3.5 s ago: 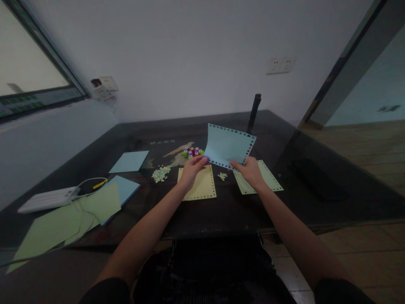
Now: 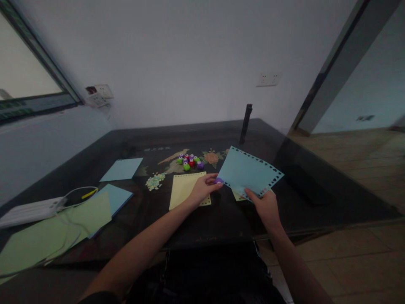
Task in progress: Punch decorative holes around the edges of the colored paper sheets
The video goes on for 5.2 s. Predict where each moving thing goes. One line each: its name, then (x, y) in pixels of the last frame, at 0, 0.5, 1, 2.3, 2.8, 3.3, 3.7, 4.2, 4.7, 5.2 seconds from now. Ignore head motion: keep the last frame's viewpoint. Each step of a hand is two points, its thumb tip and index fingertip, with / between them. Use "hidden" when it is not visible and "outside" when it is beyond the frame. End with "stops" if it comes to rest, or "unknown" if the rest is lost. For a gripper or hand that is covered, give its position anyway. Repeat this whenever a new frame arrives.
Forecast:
blue paper sheet with punched border: (248, 173) (252, 171) (252, 171) (276, 175) (278, 174) (278, 174) (261, 171) (250, 167) (250, 181) (249, 183)
purple craft punch: (220, 181) (216, 180) (212, 182) (226, 157) stops
left hand: (223, 185)/(221, 176) (220, 186)/(218, 173) (211, 187)/(219, 173) (230, 157)/(228, 154) (230, 154)/(228, 156) unknown
right hand: (246, 189)/(246, 187) (249, 188)/(249, 187) (249, 188)/(250, 188) (279, 189)/(279, 184) (280, 189)/(280, 184) (280, 190)/(279, 185) (266, 185)/(266, 180) (265, 170)/(266, 165) (264, 179)/(264, 172) (263, 181)/(261, 175)

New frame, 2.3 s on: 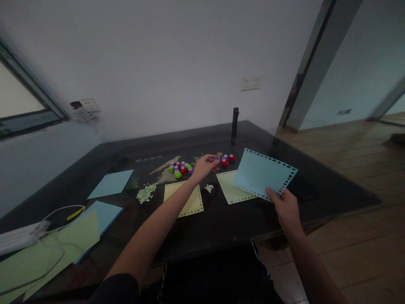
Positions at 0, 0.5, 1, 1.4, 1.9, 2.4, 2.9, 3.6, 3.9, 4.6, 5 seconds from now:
blue paper sheet with punched border: (262, 175) (264, 174) (263, 174) (247, 173) (237, 169) (239, 183) (238, 185) stops
right hand: (267, 188)/(268, 183) (268, 188)/(268, 183) (267, 189)/(267, 184) (254, 186)/(254, 181) (253, 170)/(254, 165) (253, 180)/(253, 172) (253, 182)/(251, 175) (253, 182)/(251, 178) (252, 183)/(251, 179) (247, 176)/(244, 175) (200, 175)/(198, 175)

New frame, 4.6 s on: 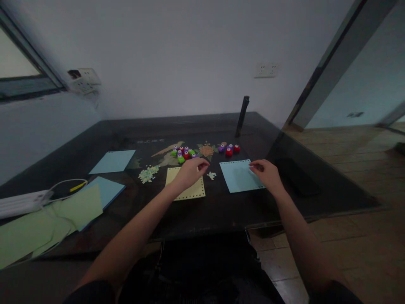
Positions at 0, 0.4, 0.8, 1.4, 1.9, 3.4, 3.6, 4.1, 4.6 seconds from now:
yellow paper sheet with punched border: (185, 183) (185, 183) (185, 183) (185, 183) (185, 183) (184, 164) (184, 164) (185, 164) (188, 168)
left hand: (206, 167)/(209, 166) (169, 166)/(172, 165) (177, 177)/(177, 166) (178, 177)/(177, 167) (178, 177)/(177, 168) (170, 161)/(173, 159) (174, 164)/(176, 165) (181, 172)/(180, 174) (183, 178)/(186, 176)
right hand: (251, 167)/(249, 166) (205, 162)/(203, 162) (192, 174)/(194, 164) (193, 174)/(194, 166) (193, 174)/(195, 166) (193, 162)/(193, 161) (195, 160)/(194, 159) (196, 159)/(196, 159) (200, 156)/(203, 161)

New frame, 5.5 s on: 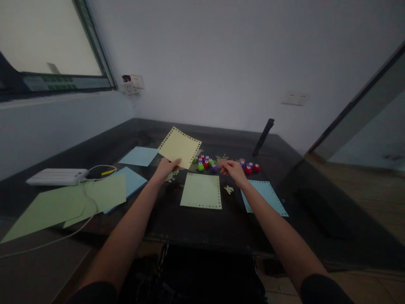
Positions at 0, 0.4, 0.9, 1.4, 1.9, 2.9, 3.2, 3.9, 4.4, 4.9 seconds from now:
yellow paper sheet with punched border: (180, 148) (181, 149) (185, 150) (186, 150) (192, 151) (219, 155) stops
purple craft punch: hidden hidden hidden hidden (219, 158) (235, 181) stops
left hand: (182, 160)/(181, 160) (183, 161)/(183, 160) (186, 163)/(185, 163) (187, 163)/(186, 165) (194, 164)/(193, 164) (222, 175)/(220, 173) (223, 176)/(221, 172) (223, 177)/(221, 175) (223, 177)/(222, 174) (223, 176)/(221, 177)
right hand: (222, 161)/(221, 168) (213, 155)/(213, 156) (205, 159)/(209, 158) (205, 160)/(208, 159) (217, 158)/(221, 157) (238, 181)/(237, 175) (236, 182)/(236, 176) stops

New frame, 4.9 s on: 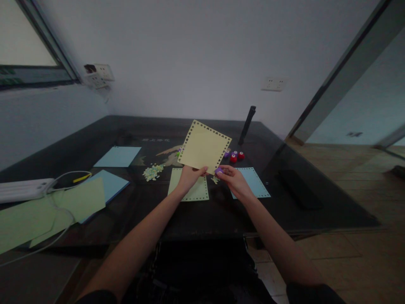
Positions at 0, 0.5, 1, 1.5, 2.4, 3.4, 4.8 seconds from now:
right hand: (217, 174)/(218, 168) (216, 175)/(216, 171) (215, 175)/(215, 174) (214, 176)/(214, 174) (214, 176)/(213, 175) (214, 176)/(213, 175) (215, 176)/(218, 175)

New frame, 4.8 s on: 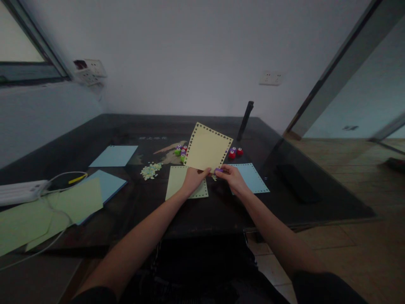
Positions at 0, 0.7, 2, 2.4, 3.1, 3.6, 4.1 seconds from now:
yellow paper sheet with punched border: (208, 149) (209, 148) (202, 143) stops
purple craft punch: (218, 171) (217, 169) (220, 170) (219, 171) (222, 166) (225, 164) (243, 147)
right hand: (214, 173)/(217, 171) (214, 172)/(215, 168) (222, 161)/(218, 169) (218, 167)/(218, 171) (225, 160)/(220, 164) (220, 166)/(220, 161) (241, 147)/(241, 146)

